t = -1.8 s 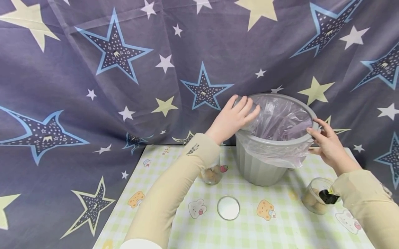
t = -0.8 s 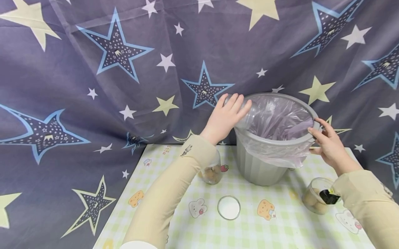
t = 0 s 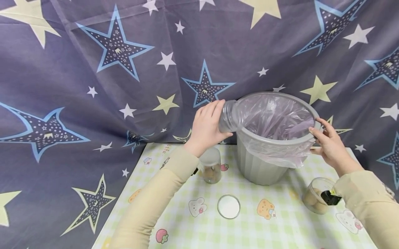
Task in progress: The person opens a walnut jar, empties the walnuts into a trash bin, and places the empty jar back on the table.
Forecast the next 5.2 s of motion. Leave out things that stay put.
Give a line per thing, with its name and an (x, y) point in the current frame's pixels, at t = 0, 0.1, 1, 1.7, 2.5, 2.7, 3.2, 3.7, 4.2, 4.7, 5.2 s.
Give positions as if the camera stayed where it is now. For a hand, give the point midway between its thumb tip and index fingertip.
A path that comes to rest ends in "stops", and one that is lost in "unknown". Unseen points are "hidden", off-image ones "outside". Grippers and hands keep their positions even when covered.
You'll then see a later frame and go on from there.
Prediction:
empty clear plastic jar: (224, 117) (222, 120) (194, 151) (181, 165) (177, 174) (175, 174) (173, 175) (171, 176) (170, 179) (168, 182) (167, 183)
left hand: (223, 118) (221, 121) (191, 148) (179, 162) (172, 170) (170, 170) (167, 170) (165, 172) (164, 174) (163, 179) (162, 182)

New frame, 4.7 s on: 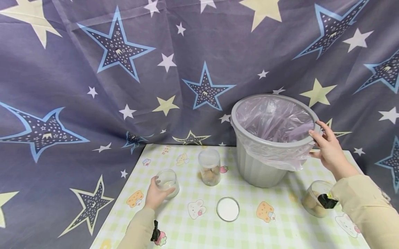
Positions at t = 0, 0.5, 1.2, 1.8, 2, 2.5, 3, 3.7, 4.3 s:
left hand: (162, 181) (161, 183) (160, 182) (155, 177) (155, 175) (160, 162) (176, 158) (193, 162) (198, 164)

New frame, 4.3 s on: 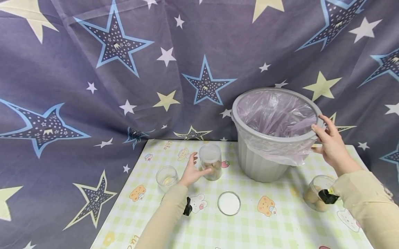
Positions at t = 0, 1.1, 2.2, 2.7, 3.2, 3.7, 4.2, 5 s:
clear plastic jar of walnuts: (211, 163) (211, 164) (209, 166) (205, 167) (203, 167) (206, 170) (215, 174) (225, 181)
translucent plastic jar lid: (209, 153) (210, 153) (208, 156) (202, 158) (201, 158) (207, 162) (219, 168) (231, 178)
left hand: (199, 160) (205, 160) (204, 162) (200, 164) (199, 164) (202, 168) (211, 173) (219, 182)
right hand: (309, 119) (310, 119) (309, 119) (308, 119) (309, 119) (308, 119) (312, 119) (284, 156)

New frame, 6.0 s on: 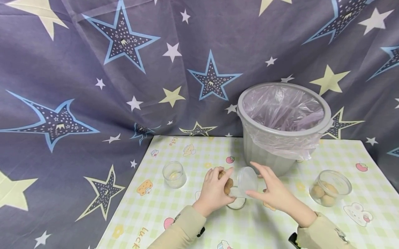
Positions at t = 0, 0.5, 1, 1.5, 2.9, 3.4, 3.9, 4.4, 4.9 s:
right hand: (243, 176) (239, 180) (239, 181) (239, 183) (240, 186) (244, 188) (241, 177) (241, 183) (241, 186)

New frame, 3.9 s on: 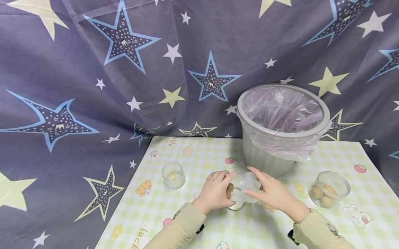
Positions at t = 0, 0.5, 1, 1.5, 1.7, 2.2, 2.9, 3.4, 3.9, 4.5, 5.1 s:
clear plastic jar of walnuts: (238, 188) (237, 188) (237, 188) (238, 188) (238, 189) (237, 189) (237, 189) (236, 190) (235, 191) (233, 192) (224, 189)
translucent plastic jar lid: (251, 187) (252, 188) (251, 188) (252, 188) (251, 187) (251, 188) (251, 188) (250, 189) (251, 189) (255, 188) (261, 191)
left hand: (231, 186) (231, 187) (230, 186) (232, 187) (232, 187) (231, 187) (231, 187) (231, 188) (231, 189) (228, 190) (218, 187)
right hand: (241, 178) (241, 184) (241, 187) (243, 174) (241, 177) (239, 183) (241, 176) (238, 183) (240, 187) (244, 185) (253, 189)

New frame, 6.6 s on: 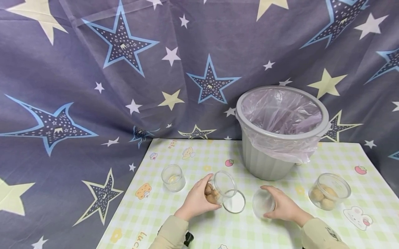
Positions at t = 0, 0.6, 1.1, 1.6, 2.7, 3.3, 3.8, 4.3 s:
right hand: (256, 199) (259, 203) (260, 204) (260, 203) (262, 181) (286, 153) (316, 121) (309, 119)

